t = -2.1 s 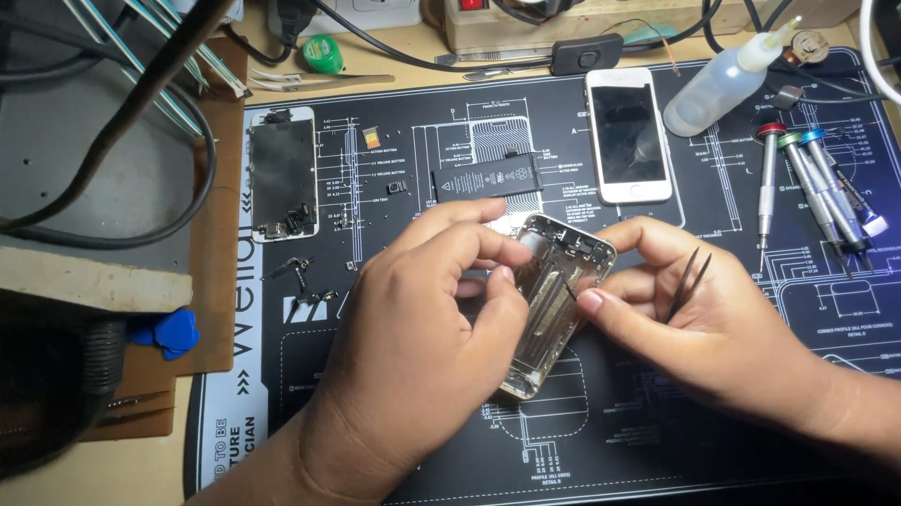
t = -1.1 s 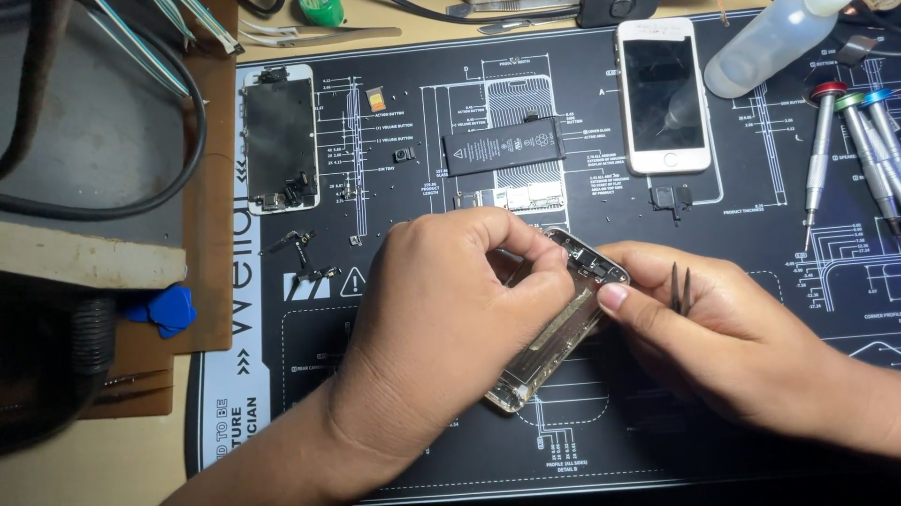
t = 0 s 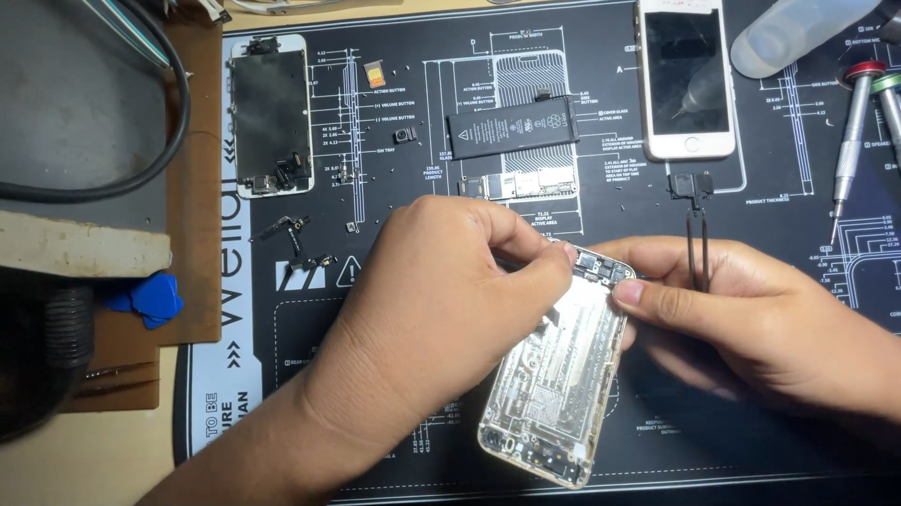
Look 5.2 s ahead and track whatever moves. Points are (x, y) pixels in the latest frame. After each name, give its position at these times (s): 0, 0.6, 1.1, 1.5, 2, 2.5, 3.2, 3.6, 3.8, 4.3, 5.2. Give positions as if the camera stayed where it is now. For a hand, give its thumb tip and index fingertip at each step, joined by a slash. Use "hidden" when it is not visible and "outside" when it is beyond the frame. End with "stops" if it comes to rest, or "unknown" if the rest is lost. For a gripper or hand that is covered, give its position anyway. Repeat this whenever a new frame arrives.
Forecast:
open metal phone housing: (559, 368) (561, 327) (574, 367) (547, 332) (530, 328) stops
black tweezers: (700, 270) (707, 282) (724, 287) (698, 220) (759, 170) (828, 113) (746, 212) (723, 241) (712, 215) (684, 137) (687, 130)
black charging port flex cable: (593, 267) (610, 255) (586, 260) (564, 245) (541, 245) (543, 248) (541, 248) (541, 246) (540, 246) (541, 246) (547, 250)
left hand: (561, 252)/(559, 287) (584, 233)/(537, 279) (531, 268)/(556, 210) (527, 293)/(560, 240) (510, 284)/(537, 232) (516, 289)/(533, 233) (514, 288)/(531, 236) (514, 288)/(528, 232) (513, 288)/(527, 234) (515, 287)/(529, 226) (511, 294)/(543, 241)
right hand: (613, 292)/(543, 274) (621, 292)/(557, 233) (622, 295)/(564, 241) (710, 266)/(688, 183) (752, 266)/(694, 164) (703, 183)/(689, 176) (626, 246)/(637, 215) (615, 255)/(627, 225) (608, 251)/(620, 219) (608, 212)/(607, 207) (619, 209)/(620, 198)

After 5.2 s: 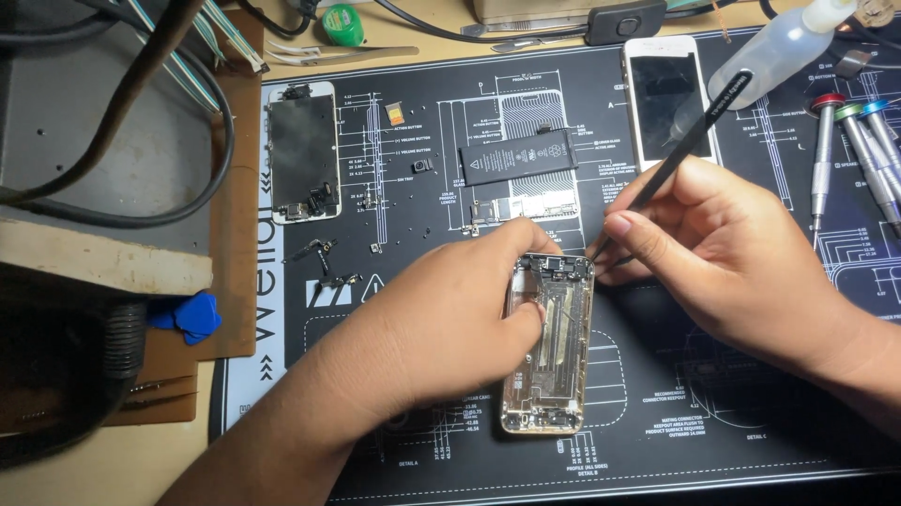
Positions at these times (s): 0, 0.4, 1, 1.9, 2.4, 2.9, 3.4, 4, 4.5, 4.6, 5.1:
open metal phone housing: (548, 343) (546, 347) (549, 348) (553, 350) (546, 360) (548, 354) (543, 360) (536, 360) (533, 359) stops
black tweezers: (672, 163) (710, 221) (718, 223) (701, 171) (697, 183) (719, 188) (725, 207) (724, 227) (715, 231) (714, 230) (705, 251)
black charging port flex cable: (556, 268) (554, 272) (560, 275) (571, 279) (575, 285) (571, 277) (566, 282) (560, 287) (551, 287) stops
left hand: (526, 308)/(552, 262) (530, 310)/(548, 259) (530, 312)/(562, 270) (532, 318)/(585, 256) (576, 294)/(584, 271) (568, 285)/(575, 273) (566, 319)/(573, 272) (550, 304)/(572, 279) (539, 300)/(542, 283) (535, 298)/(543, 283) (537, 297)/(535, 287)
right hand: (617, 231)/(618, 222) (618, 265)/(623, 243) (623, 267)/(627, 243) (629, 247)/(626, 234) (625, 251)/(625, 237) (634, 256)/(642, 232) (625, 264)/(630, 251) (624, 271)/(632, 259) (620, 269)/(634, 261) (624, 266)/(635, 257) (607, 287)/(614, 287)

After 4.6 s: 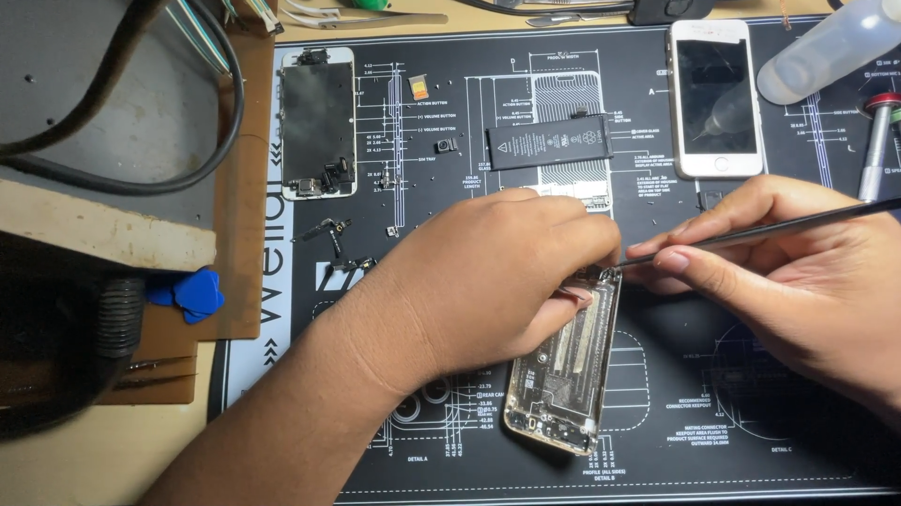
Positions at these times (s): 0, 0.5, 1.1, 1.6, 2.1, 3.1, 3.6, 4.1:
open metal phone housing: (565, 357) (558, 357) (558, 352) (561, 350) (560, 346) (573, 347) (586, 353) (592, 351)
black tweezers: (774, 229) (766, 251) (774, 258) (609, 316) (599, 306) (590, 299) (598, 311) (804, 469)
black charging port flex cable: (588, 281) (585, 281) (579, 277) (583, 272) (584, 272) (584, 269) (575, 265) (564, 268)
left hand: (569, 292)/(579, 276) (571, 291)/(570, 280) (545, 292)/(526, 298) (538, 271)/(512, 291) (529, 272)/(509, 290) (544, 271)/(520, 282) (505, 276)/(507, 287) (530, 311)/(507, 311)
right hand: (667, 263)/(680, 253) (648, 284)/(655, 285) (664, 277)/(682, 262) (670, 367)/(620, 331) (663, 364)/(608, 324) (642, 356)/(599, 323) (677, 368)/(605, 331) (725, 393)/(735, 382)

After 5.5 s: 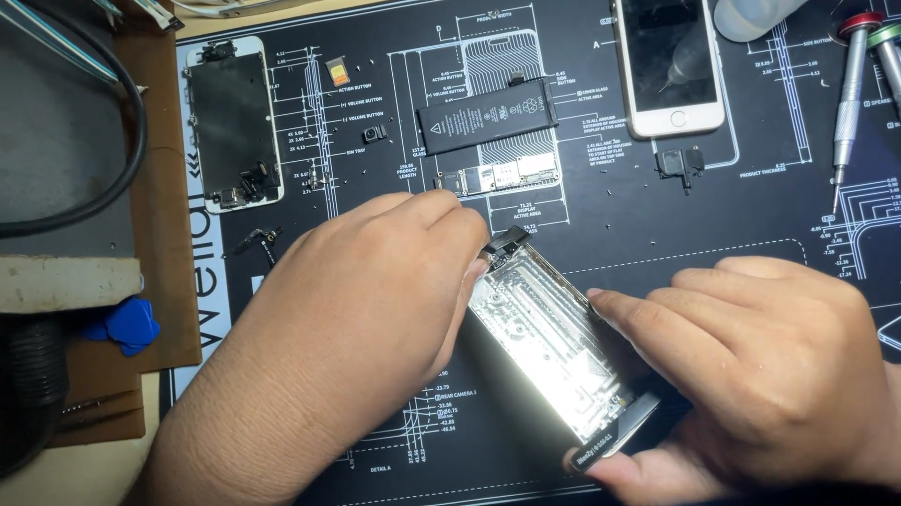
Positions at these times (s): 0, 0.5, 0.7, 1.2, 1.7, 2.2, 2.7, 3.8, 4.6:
black tweezers: (626, 424) (619, 416) (611, 402) (599, 363) (615, 287) (566, 344) (535, 352) (519, 333) (520, 331)
black charging port flex cable: (503, 245) (472, 279) hidden hidden hidden (467, 325) (474, 326) hidden hidden
left hand: (476, 264)/(455, 272) (467, 300)/(440, 303) (466, 319)/(457, 307) (467, 341)/(460, 318) (457, 366)/(461, 321) (456, 380)/(462, 312) (488, 400)/(482, 307) (468, 392)/(443, 348) (460, 349)/(427, 374)
right hand: (581, 469)/(606, 296) (596, 434)/(586, 289) (603, 428)/(582, 288) (660, 369)/(634, 338) (673, 301)/(633, 277) (628, 362)/(589, 319) (623, 378)/(555, 337) (561, 352)/(558, 336) (565, 351)/(550, 325)

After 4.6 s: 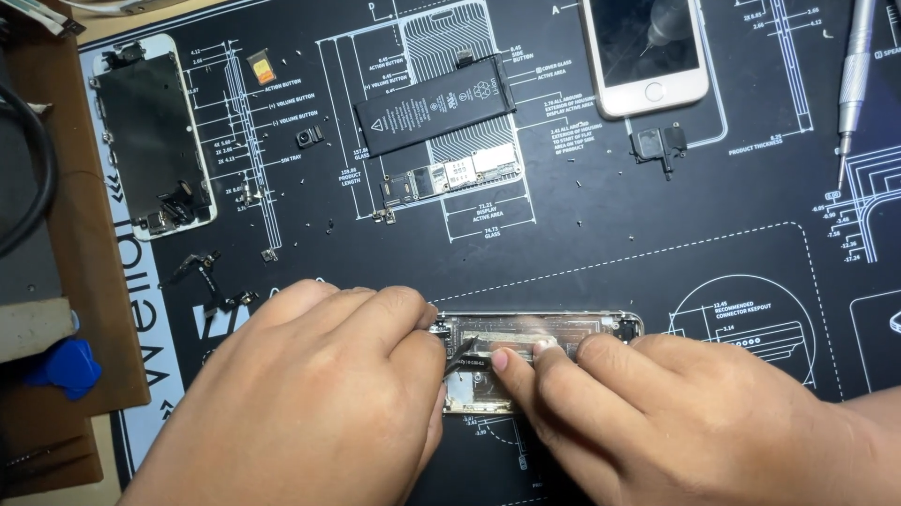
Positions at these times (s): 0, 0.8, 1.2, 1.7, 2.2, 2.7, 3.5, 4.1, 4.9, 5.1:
open metal phone housing: (529, 358) (529, 360) (530, 361) (529, 364) (530, 362) (526, 361) (497, 373) (446, 401) (412, 410) (411, 412)
black tweezers: (479, 363) (479, 360) (479, 356) (478, 353) (481, 349) (479, 346) (472, 362) (461, 376) (459, 360) (458, 358)
left hand: (422, 377)/(388, 406) (428, 383)/(399, 392) (435, 379)/(402, 387) (427, 376)/(402, 390) (434, 389)/(407, 384) (436, 387)/(405, 385) (423, 384)/(414, 381) (401, 393)/(400, 416) (385, 380)/(406, 378) (398, 370)/(407, 376)
right hand: (531, 383)/(512, 353) (539, 385)/(506, 350) (538, 369)/(505, 343) (530, 365)/(504, 343) (538, 374)/(506, 342) (541, 372)/(507, 336) (538, 389)/(500, 355) (512, 396)/(486, 363) (501, 373)/(486, 345) (496, 370)/(482, 347)

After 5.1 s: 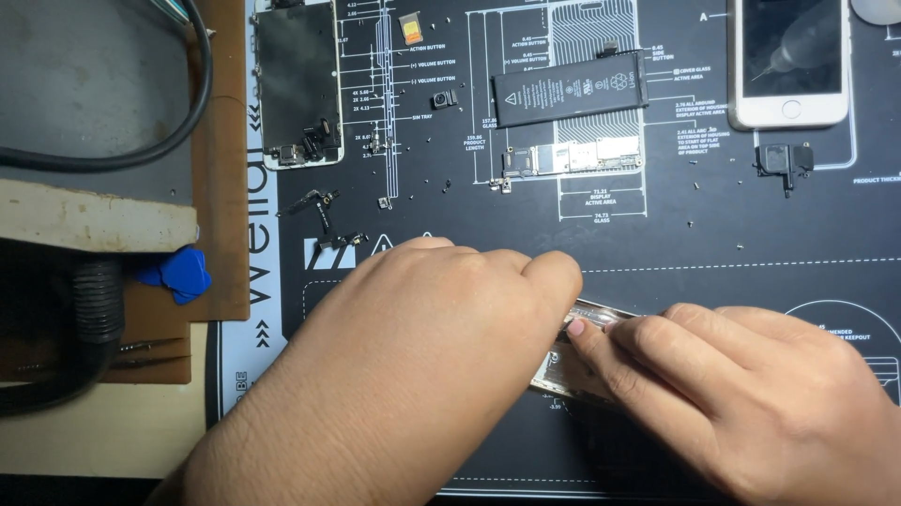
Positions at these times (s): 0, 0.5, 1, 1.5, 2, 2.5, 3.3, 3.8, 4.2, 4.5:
open metal phone housing: (581, 353) (587, 352) (586, 350) (589, 348) (589, 355) (587, 356) (615, 365) (635, 389) stops
black tweezers: (567, 331) (566, 327) (566, 322) (565, 330) (563, 329) (560, 335) (590, 314) (831, 170) (898, 171) (838, 378)
black charging port flex cable: hidden hidden hidden hidden (544, 355) (553, 368) (587, 283) (704, 98) (738, 180) (752, 226)
left hand: (501, 334)/(512, 340) (464, 348)/(506, 358) (459, 351)/(484, 378) (480, 351)/(478, 387) (463, 338)/(504, 346) (457, 340)/(511, 339) (531, 338)/(539, 312) (628, 176)/(648, 170) (702, 235)/(652, 234) (710, 245)/(654, 284)
right hand: (605, 347)/(595, 324) (597, 346)/(599, 329) (595, 355)/(594, 323) (591, 347)/(602, 324) (588, 350)/(595, 318) (592, 354)/(589, 324) (627, 346)/(621, 305) (890, 221)/(857, 164) (841, 224)/(862, 191) (740, 319)/(748, 254)

